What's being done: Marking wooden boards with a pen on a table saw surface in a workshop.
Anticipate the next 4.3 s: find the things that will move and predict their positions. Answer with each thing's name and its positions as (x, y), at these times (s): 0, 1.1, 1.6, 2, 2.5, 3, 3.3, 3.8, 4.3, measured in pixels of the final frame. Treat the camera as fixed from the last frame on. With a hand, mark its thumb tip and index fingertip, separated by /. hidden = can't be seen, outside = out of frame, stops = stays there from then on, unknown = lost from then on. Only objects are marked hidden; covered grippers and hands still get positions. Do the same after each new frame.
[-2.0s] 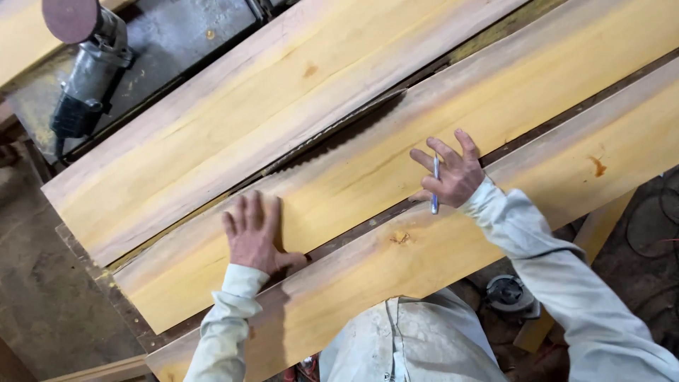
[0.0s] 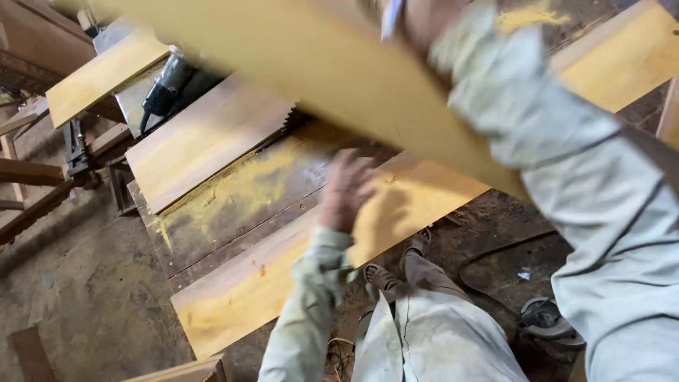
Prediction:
blue and white pen: (390, 17) (538, 174) (541, 132) (522, 74) (383, 83) (423, 82) (442, 93) (488, 120) outside
yellow board with one pale edge: (339, 80) (439, 184) (424, 162) (376, 129) stops
wide yellow board with two pale edges: (228, 129) (228, 129) (228, 129) (228, 129) outside outside (348, 57) (498, 47) (399, 94)
right hand: (365, 35)/(387, 46) (529, 157)/(545, 169) (527, 120)/(535, 138) (495, 63)/(508, 70) (362, 94)/(371, 71) (413, 64)/(416, 60) (428, 101)/(426, 104) (482, 90)/(464, 108) outside

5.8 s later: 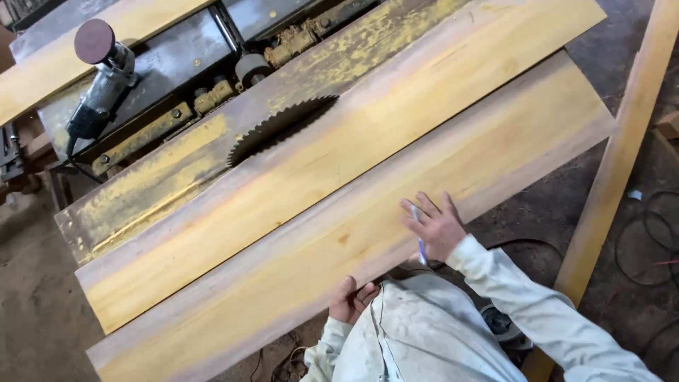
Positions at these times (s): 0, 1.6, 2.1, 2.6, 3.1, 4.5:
blue and white pen: (418, 235) (412, 263) (457, 263) (503, 212) (515, 199) (497, 208)
wide yellow board with two pale edges: (361, 233) (373, 238) (359, 230) (355, 223) (359, 220) (369, 218)
left hand: (349, 279)/(364, 275) (274, 308)/(283, 311) (260, 307)/(266, 295) (262, 298)/(270, 286) (268, 298)/(274, 289) (204, 334)/(216, 329)
right hand: (410, 261)/(400, 220) (417, 258)/(383, 247) (444, 247)/(453, 230) (485, 182)/(478, 190) (496, 175)/(500, 199) (481, 182)/(490, 212)

